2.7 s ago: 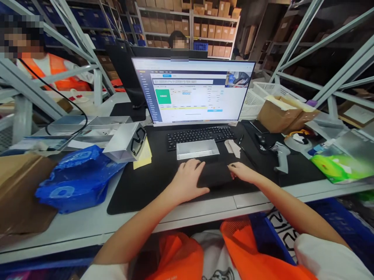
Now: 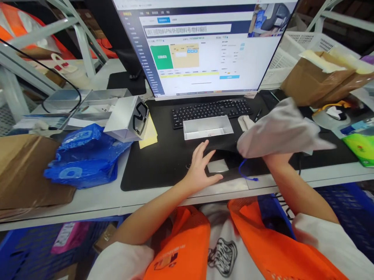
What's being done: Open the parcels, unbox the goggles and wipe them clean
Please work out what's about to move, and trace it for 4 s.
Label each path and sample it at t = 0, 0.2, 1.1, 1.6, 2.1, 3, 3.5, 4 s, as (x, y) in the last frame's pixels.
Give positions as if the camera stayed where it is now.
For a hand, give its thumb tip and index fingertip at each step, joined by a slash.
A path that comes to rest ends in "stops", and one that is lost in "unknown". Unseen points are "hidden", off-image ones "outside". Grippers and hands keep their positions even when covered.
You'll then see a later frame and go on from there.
black glasses case: (225, 166) (229, 168) (225, 169) (224, 169) (213, 120) (214, 124) (209, 128) (212, 126)
gray drawstring pouch: (280, 134) (294, 111) (254, 139) (254, 139) (253, 137) (249, 139) (251, 140) (241, 140)
left hand: (222, 176)/(217, 151) (225, 184)/(223, 161) (224, 183)/(223, 160) (221, 184)/(217, 173) (207, 133)/(193, 131) (224, 133)/(228, 126) (234, 142)/(236, 138) (238, 145)/(242, 132)
right hand: (265, 130)/(265, 128) (299, 111)/(295, 110) (233, 175)/(229, 172) (230, 175)/(220, 168) (260, 125)/(253, 127) (252, 132)/(252, 131) (272, 147)/(269, 145) (248, 133)/(251, 148)

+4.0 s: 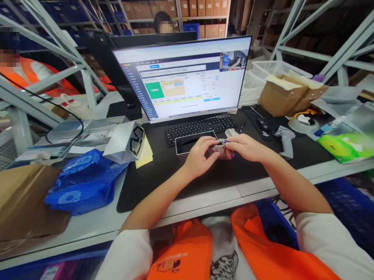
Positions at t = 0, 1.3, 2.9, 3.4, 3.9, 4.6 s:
gray drawstring pouch: (222, 150) (191, 155) (142, 126) (145, 134) (156, 153) (157, 147)
left hand: (219, 155)/(221, 143) (186, 146)/(183, 147) (134, 121)/(137, 120) (140, 117)/(143, 119) (153, 138)/(152, 139) (158, 128)/(153, 141)
right hand: (225, 144)/(231, 156) (205, 142)/(212, 151) (239, 104)/(240, 104) (240, 106)/(241, 104) (237, 106)/(238, 104) (235, 104)/(236, 100)

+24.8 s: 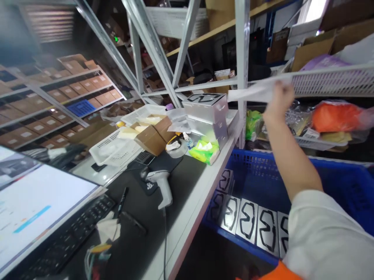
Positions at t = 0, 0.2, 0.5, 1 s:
white wipe: (260, 92) (238, 151) hidden outside

